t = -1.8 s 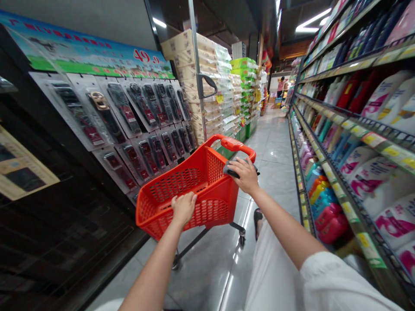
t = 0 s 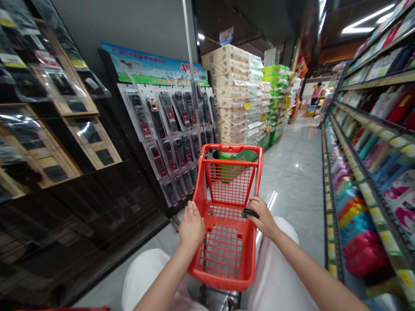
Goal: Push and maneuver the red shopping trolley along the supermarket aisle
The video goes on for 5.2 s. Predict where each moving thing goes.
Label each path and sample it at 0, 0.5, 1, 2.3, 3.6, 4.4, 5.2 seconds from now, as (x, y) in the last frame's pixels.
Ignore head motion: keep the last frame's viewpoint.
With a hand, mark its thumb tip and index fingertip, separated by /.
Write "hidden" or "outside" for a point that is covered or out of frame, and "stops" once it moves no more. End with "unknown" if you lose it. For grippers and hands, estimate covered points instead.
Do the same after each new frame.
red shopping trolley: (227, 216) (223, 216) (217, 216) (220, 217) (216, 217) (216, 214) (216, 213)
dark gray cleaning cloth: (251, 213) (254, 210) (234, 149) (228, 165) (228, 167) (230, 163) (239, 165)
left hand: (198, 218)/(194, 203) (189, 184)/(188, 181) (187, 185)/(186, 183) (189, 186)/(186, 179) (189, 187)/(185, 175) stops
right hand: (247, 213)/(245, 215) (251, 203)/(247, 202) (230, 153)/(229, 147) (234, 168)/(230, 162) (232, 172)/(228, 162) (231, 168)/(228, 159) (244, 169)/(239, 162)

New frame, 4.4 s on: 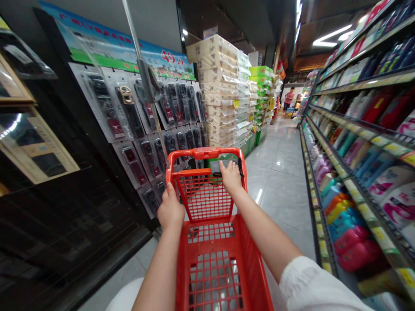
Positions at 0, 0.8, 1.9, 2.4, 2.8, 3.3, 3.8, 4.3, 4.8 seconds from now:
dark gray cleaning cloth: (224, 167) (234, 169) (195, 151) (176, 158) (177, 163) (169, 167) (165, 186) (164, 190) (189, 173)
left hand: (175, 200)/(169, 184) (175, 199)/(169, 184) (174, 204)/(171, 187) (172, 206)/(170, 188) (169, 207)/(163, 192) (166, 209)/(161, 194) (166, 208)/(167, 197) (171, 205)/(151, 193) (173, 204)/(154, 194)
right hand: (226, 173)/(221, 162) (240, 174)/(234, 165) (193, 153)/(194, 151) (174, 162)/(167, 156) (174, 168)/(168, 158) (176, 175)/(167, 167) (168, 187)/(162, 185) (172, 193)/(162, 191) (195, 174)/(185, 166)

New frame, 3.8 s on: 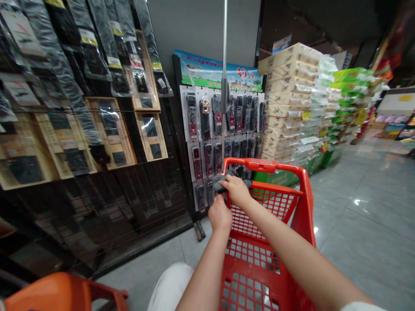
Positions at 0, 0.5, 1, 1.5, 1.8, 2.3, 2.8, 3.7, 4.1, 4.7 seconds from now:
dark gray cleaning cloth: (222, 183) (220, 187) (245, 178) (235, 178) (242, 182) (254, 185) (264, 160) (267, 160) (236, 161) (243, 164)
left hand: (220, 204)/(221, 195) (224, 203)/(210, 186) (226, 202)/(212, 187) (222, 205)/(217, 191) stops
right hand: (224, 185)/(219, 182) (227, 192)/(219, 187) (252, 181)/(243, 170) (232, 186)/(225, 177) (246, 192)/(234, 188) (266, 189)/(252, 182) (267, 162)/(262, 156) (271, 165)/(265, 157) (237, 161)/(233, 157) (241, 171)/(237, 173)

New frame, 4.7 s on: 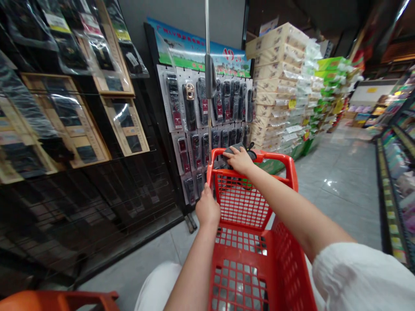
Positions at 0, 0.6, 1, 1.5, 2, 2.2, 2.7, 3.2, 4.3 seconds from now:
red shopping trolley: (246, 240) (246, 236) (242, 236) (242, 231) (246, 238) (248, 242) (245, 243) (246, 249) (248, 245)
dark gray cleaning cloth: (232, 155) (203, 95) (208, 130) (201, 71) (210, 146) (215, 158) (206, 195) (205, 208) (201, 286)
left hand: (209, 197)/(206, 184) (209, 198)/(207, 184) (209, 198)/(207, 184) (208, 199)/(207, 184) (212, 196)/(209, 184) (213, 193)/(210, 183) (188, 191)/(206, 185) (182, 187)/(207, 186) (184, 183)/(209, 186)
right hand: (231, 163)/(226, 165) (213, 111)/(198, 100) (213, 130)/(199, 128) (211, 90)/(198, 68) (218, 154)/(205, 148) (218, 171)/(205, 166) (219, 202)/(203, 193) (217, 218)/(200, 206) (212, 306)/(187, 287)

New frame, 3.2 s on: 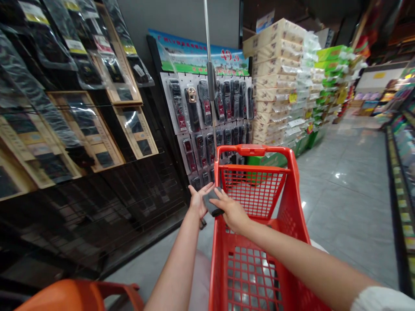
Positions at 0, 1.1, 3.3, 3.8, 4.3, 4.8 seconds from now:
red shopping trolley: (253, 238) (255, 234) hidden (253, 225) stops
dark gray cleaning cloth: (213, 202) (214, 269) (223, 209) (223, 204) stops
right hand: (225, 211)/(208, 201) (225, 285)/(203, 269) (220, 209)/(216, 196) unknown

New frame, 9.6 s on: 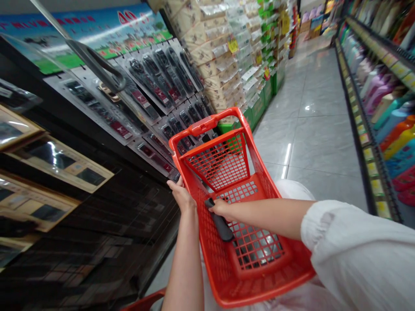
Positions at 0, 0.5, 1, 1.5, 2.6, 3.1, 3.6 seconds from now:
dark gray cleaning cloth: (219, 221) (210, 226) (210, 238) (197, 225) (195, 212) (197, 219) (226, 298)
left hand: (168, 183)/(185, 171) (167, 185)/(182, 172) (189, 179)/(184, 172) (191, 180)/(187, 173) stops
right hand: (208, 209)/(205, 209) (215, 230)/(201, 230) (213, 240)/(195, 234) (211, 224)/(193, 222) (208, 213)/(190, 210) (210, 222)/(195, 223) (239, 289)/outside

